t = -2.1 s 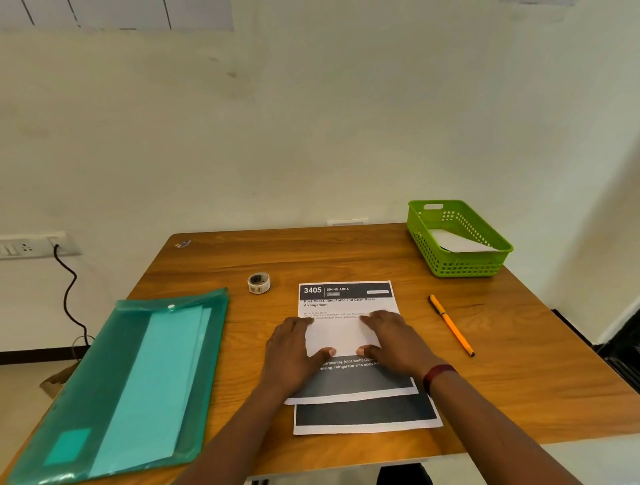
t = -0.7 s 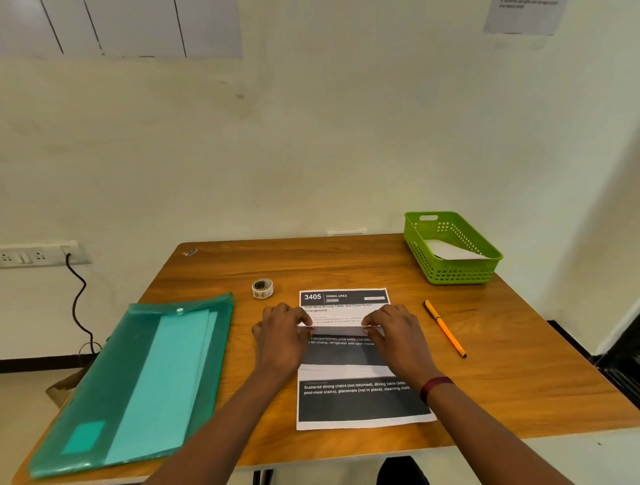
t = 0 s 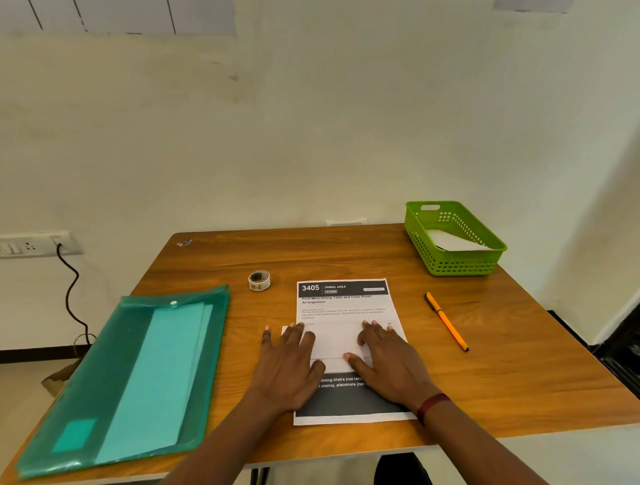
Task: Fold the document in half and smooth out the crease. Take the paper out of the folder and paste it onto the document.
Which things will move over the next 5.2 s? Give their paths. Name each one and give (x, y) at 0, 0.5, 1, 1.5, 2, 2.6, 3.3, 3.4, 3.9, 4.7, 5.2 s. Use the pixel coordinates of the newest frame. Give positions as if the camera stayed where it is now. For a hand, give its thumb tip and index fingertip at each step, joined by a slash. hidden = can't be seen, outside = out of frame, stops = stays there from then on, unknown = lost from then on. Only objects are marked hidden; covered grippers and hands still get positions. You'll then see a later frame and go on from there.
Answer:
white paper envelope: (152, 379) (152, 379) (152, 379) (152, 379) (152, 379) (152, 379) (152, 379) (152, 379) (152, 379) (157, 377) (157, 354)
translucent green plastic folder: (137, 375) (137, 375) (137, 375) (137, 375) (137, 375) (137, 375) (145, 380) (145, 380) (147, 382) (149, 380) (145, 376)
left hand: (322, 354)/(312, 334) (333, 350)/(328, 320) (331, 348)/(312, 314) (331, 346)/(307, 313) (275, 325)/(255, 297) (153, 333)/(132, 318) (126, 339)/(107, 337) (126, 340)/(106, 336) (123, 339)/(102, 332) (112, 328)/(100, 326) (115, 330)/(102, 323)
right hand: (348, 352)/(356, 337) (337, 351)/(333, 321) (340, 352)/(349, 315) (342, 352)/(355, 314) (327, 348)/(339, 307) (206, 348)/(210, 317) (183, 307)/(181, 295) (187, 301)/(184, 298) (199, 287)/(192, 277) (192, 304)/(191, 302) (189, 286)/(189, 288)

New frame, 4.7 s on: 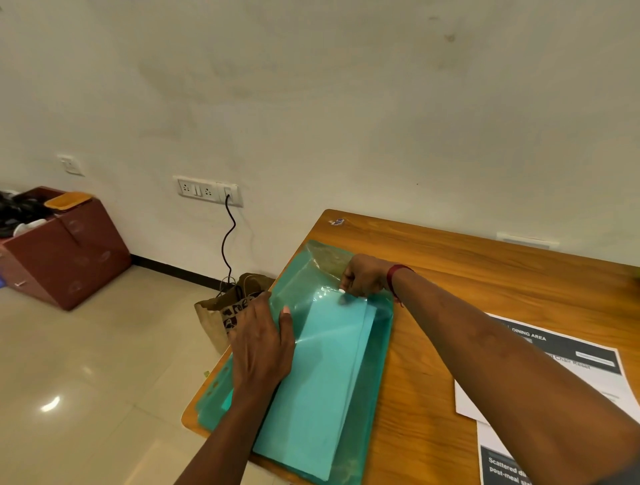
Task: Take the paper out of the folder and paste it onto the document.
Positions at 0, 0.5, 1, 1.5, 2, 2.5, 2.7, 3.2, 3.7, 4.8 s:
white paper envelope: (317, 374) (324, 350) (330, 310) (354, 269) (377, 289) (379, 272) (392, 275) (452, 362) (481, 388) (470, 370)
left hand: (285, 306)/(270, 295) (287, 307)/(272, 293) (290, 319)/(273, 302) (289, 319)/(280, 315) (293, 321)/(279, 295) (302, 295)/(285, 262) (339, 308)/(316, 257) (451, 383)/(436, 310) (493, 417)/(480, 336) (449, 376)/(446, 351)
right hand: (347, 296)/(345, 293) (349, 276)/(347, 277) (356, 260)/(340, 246) (379, 216)/(365, 202) (395, 238)/(390, 220) (425, 235)/(420, 214) (445, 251)/(444, 234) (520, 360)/(523, 348) (546, 395)/(544, 378) (511, 426)/(550, 385)

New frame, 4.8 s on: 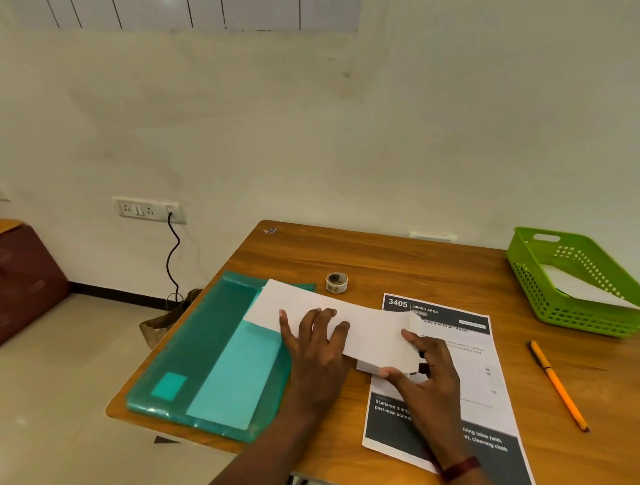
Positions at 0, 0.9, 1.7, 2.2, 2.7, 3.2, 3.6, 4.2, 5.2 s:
folded printed paper sheet: (400, 385) (400, 385) (400, 385) (400, 385) (400, 385) (400, 385) (400, 385) (425, 369) (435, 372)
white paper envelope: (335, 326) (321, 336) (322, 337) (345, 337) (368, 339) (370, 343) (362, 341) (345, 327) (341, 332)
left hand: (346, 345)/(342, 324) (359, 354)/(352, 310) (363, 357)/(359, 315) (356, 357)/(357, 313) (352, 354)/(357, 312) (367, 366)/(363, 315) (361, 358)/(355, 311) (352, 346)/(348, 302) (358, 351)/(344, 304)
right hand: (377, 369)/(404, 334) (387, 351)/(383, 361) (390, 353)/(385, 351) (424, 345)/(420, 333) (454, 343)/(465, 340) (457, 359)/(455, 351) (462, 345)/(466, 347) (440, 367)/(444, 349) (458, 368)/(453, 358)

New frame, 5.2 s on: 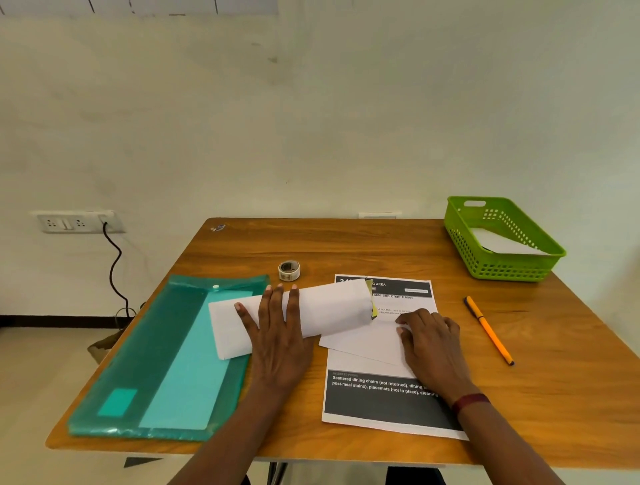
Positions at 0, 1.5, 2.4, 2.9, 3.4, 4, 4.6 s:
folded printed paper sheet: (378, 338) (417, 318) (397, 318) (405, 311) (435, 310) hidden hidden
white paper envelope: (294, 317) (296, 320) (303, 322) (302, 320) (340, 311) (359, 311) (367, 274)
left hand: (314, 333)/(294, 290) (321, 342)/(298, 292) (325, 349)/(313, 294) (327, 343)/(314, 292) (365, 341)/(353, 284) (386, 343)/(373, 283) (405, 286)/(351, 239)
right hand: (406, 331)/(402, 324) (462, 316)/(452, 310) (408, 310)/(405, 291) (423, 306)/(426, 301) (432, 302)/(422, 299) (431, 302)/(424, 298) (434, 255)/(443, 240)

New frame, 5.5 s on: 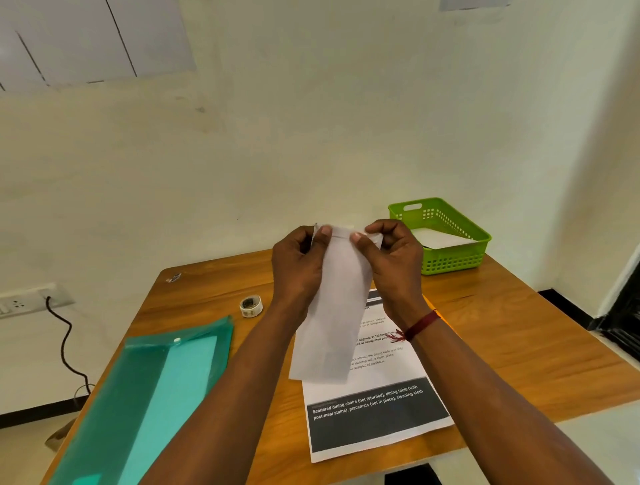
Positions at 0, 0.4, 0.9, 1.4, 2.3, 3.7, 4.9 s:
white paper envelope: (333, 303) (336, 282) (335, 284) (348, 317) (339, 358) stops
small roll of tape: (251, 306) (251, 306) (251, 306) (251, 306) (251, 306) (255, 303) (323, 333)
left hand: (326, 226)/(331, 235) (306, 222)/(315, 225) (292, 264)/(295, 249) (275, 317)/(270, 322) (299, 350)/(294, 333) (258, 309)/(252, 300) (330, 341)/(329, 340)
right hand: (357, 236)/(368, 229) (359, 255)/(366, 233) (366, 292)/(361, 282) (356, 338)/(347, 320) (323, 361)/(323, 336) (355, 347)/(361, 334) (348, 336)/(345, 322)

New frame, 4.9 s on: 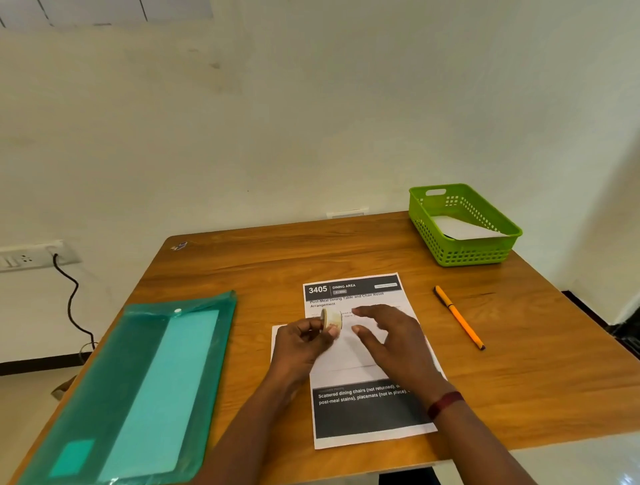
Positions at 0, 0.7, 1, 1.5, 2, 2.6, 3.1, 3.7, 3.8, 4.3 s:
left hand: (338, 328)/(336, 327) (340, 346)/(341, 338) stops
right hand: (358, 325)/(355, 310) (345, 339)/(349, 329) (347, 337)/(349, 332) (348, 336)/(349, 332) (350, 333)/(350, 336) (349, 334)/(348, 333) stops

